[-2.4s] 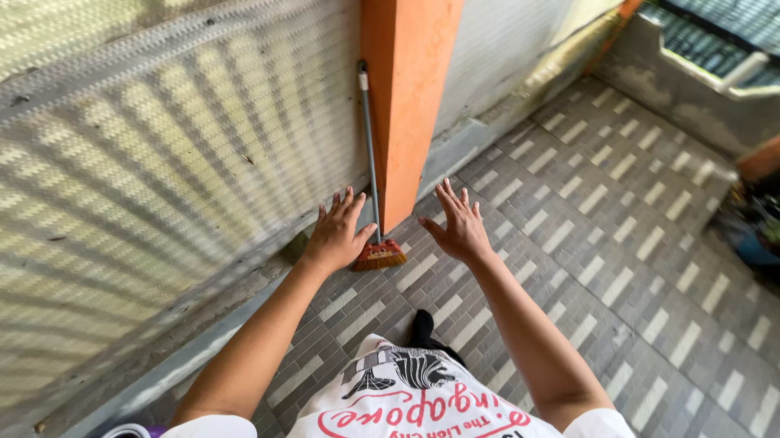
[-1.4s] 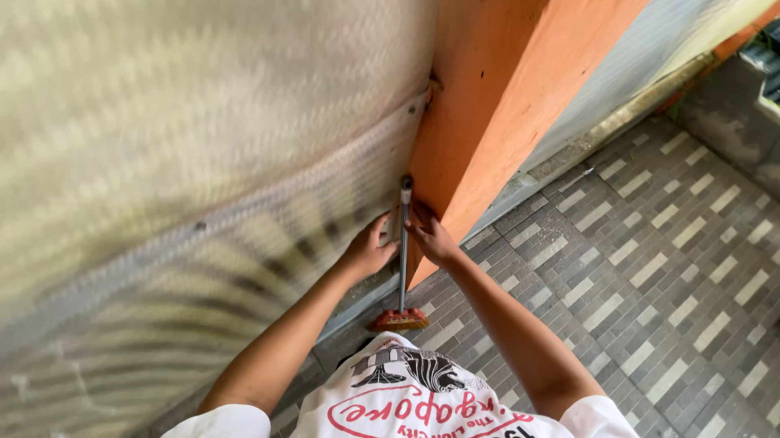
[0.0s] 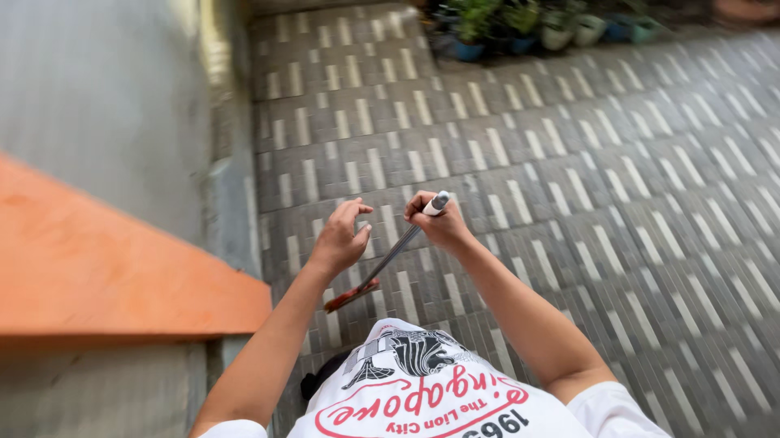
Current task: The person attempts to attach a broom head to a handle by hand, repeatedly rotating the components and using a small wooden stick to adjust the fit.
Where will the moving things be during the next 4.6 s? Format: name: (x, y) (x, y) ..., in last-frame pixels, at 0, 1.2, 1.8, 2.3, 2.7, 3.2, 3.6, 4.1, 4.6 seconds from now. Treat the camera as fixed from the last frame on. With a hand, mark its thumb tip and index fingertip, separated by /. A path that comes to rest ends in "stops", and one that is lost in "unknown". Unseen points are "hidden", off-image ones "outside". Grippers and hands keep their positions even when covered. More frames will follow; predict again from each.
broom with grey handle and red head: (392, 253) (724, 255) outside outside outside outside outside outside outside
left hand: (369, 226)/(369, 210) (705, 187)/(735, 181) outside outside outside outside outside outside outside
right hand: (408, 217)/(408, 216) (771, 239)/(775, 232) outside outside outside outside outside outside outside

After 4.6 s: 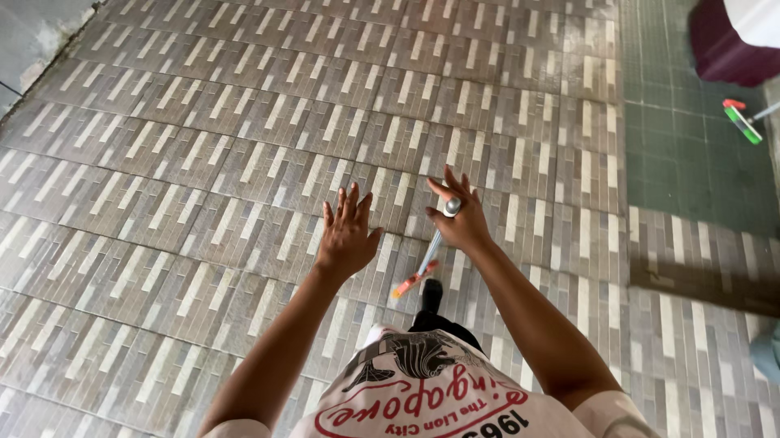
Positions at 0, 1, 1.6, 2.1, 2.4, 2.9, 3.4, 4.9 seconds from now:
broom with grey handle and red head: (431, 251) (419, 33) outside outside outside outside outside outside
left hand: (381, 230)/(365, 193) (362, 18)/outside outside outside outside outside outside outside
right hand: (425, 212)/(428, 183) outside outside outside outside outside outside outside

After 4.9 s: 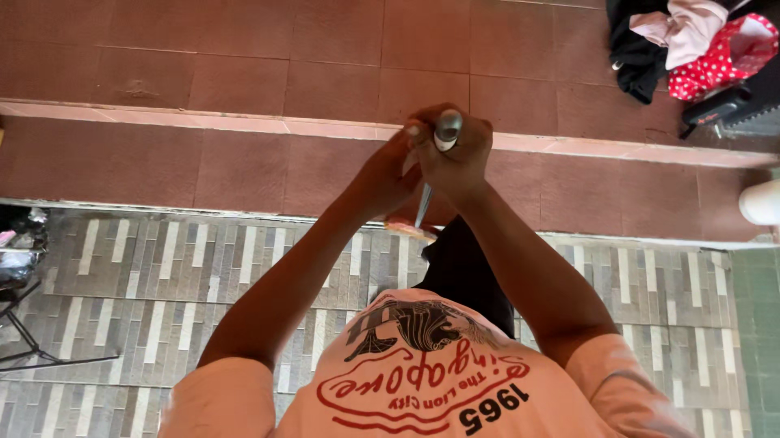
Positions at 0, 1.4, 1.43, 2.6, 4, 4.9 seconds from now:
broom with grey handle and red head: (425, 198) outside outside outside outside outside
left hand: (426, 163)/(429, 131) outside/(327, 3) outside outside outside outside
right hand: (410, 121)/(417, 123) outside outside outside outside outside

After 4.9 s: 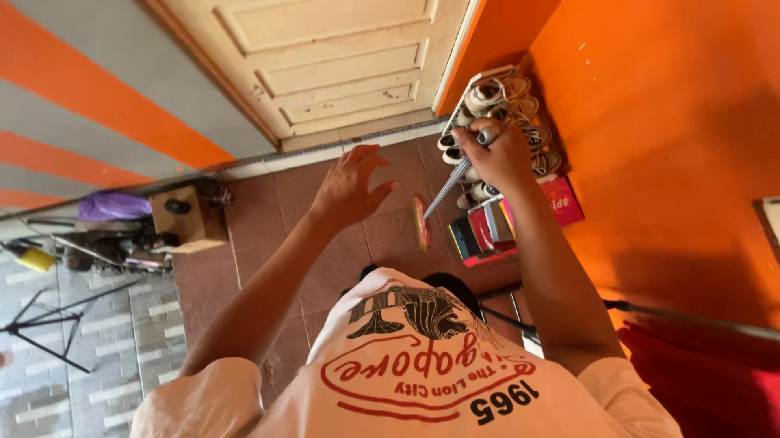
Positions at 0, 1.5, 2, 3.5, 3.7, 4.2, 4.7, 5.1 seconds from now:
broom with grey handle and red head: (446, 189) (356, 97) (427, 82) (245, 157) (221, 174) (236, 124) (201, 194) (203, 192)
left hand: (393, 187)/(383, 163) (394, 102)/(392, 93) (425, 82)/(416, 92) (296, 163)/(284, 154) (276, 169)/(272, 159) (270, 145)/(260, 143) (251, 180)/(244, 176) (256, 174)/(257, 169)
right hand: (453, 133)/(466, 144) (393, 79)/(402, 83) (401, 48)/(411, 64) (262, 143)/(280, 152) (256, 152)/(273, 159) (205, 121)/(232, 129) (228, 169)/(243, 173) (224, 157)/(249, 160)

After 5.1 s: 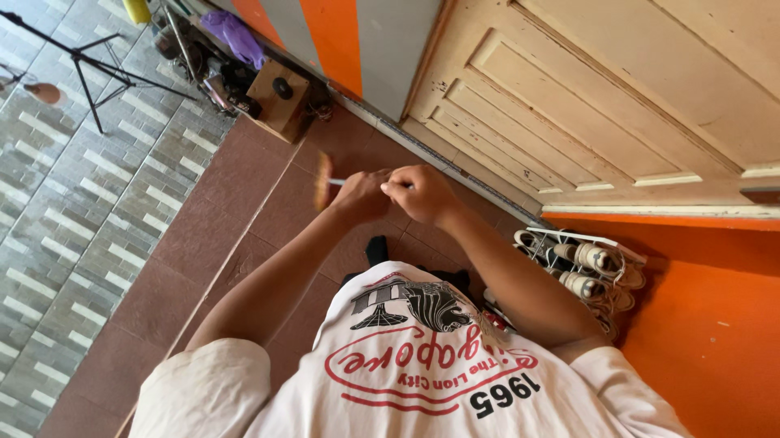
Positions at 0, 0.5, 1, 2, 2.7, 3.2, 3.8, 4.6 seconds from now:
broom with grey handle and red head: (338, 183) (431, 204) (399, 190) (503, 271) (528, 281) (363, 202) (330, 195) (470, 336)
left hand: (387, 196)/(391, 189) (431, 231)/(419, 218) (446, 231)/(452, 220) (533, 294)/(542, 284) (516, 286)/(515, 276) (386, 237)/(393, 225) (351, 218)/(352, 199) (475, 326)/(486, 316)
right hand: (386, 186)/(401, 205) (415, 207)/(423, 212) (468, 231)/(464, 247) (555, 303)/(551, 311) (529, 290)/(530, 293) (389, 246)/(394, 252) (331, 228)/(340, 236) (481, 349)/(485, 343)

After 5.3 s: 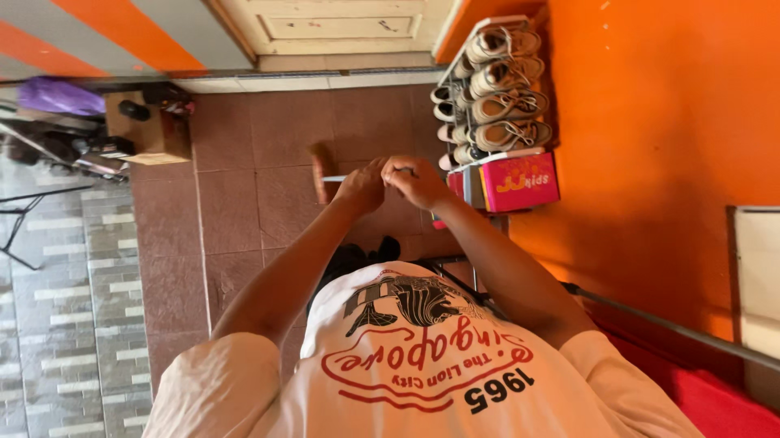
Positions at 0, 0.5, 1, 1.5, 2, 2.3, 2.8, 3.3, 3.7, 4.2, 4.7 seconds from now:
broom with grey handle and red head: (336, 179) (399, 173) (302, 213) (330, 233) (308, 244) (235, 249) (376, 252) (262, 288) (235, 282) (211, 272) (63, 284)
left hand: (381, 184)/(388, 160) (395, 187)/(406, 165) (340, 225)/(348, 207) (371, 246)/(383, 232) (346, 266)/(357, 255) (308, 261)/(314, 249) (402, 255)/(397, 255) (320, 277)/(316, 270) (314, 269)/(310, 258) (252, 274)/(247, 266) (176, 274)/(179, 264)
right hand: (389, 175)/(387, 183) (392, 170)/(397, 181) (328, 221)/(334, 226) (347, 247)/(352, 252) (328, 274)/(333, 277) (305, 266)/(308, 276) (339, 280)/(350, 274) (297, 304)/(303, 304) (284, 280)/(297, 281) (172, 288)/(191, 280) (131, 284)/(157, 285)

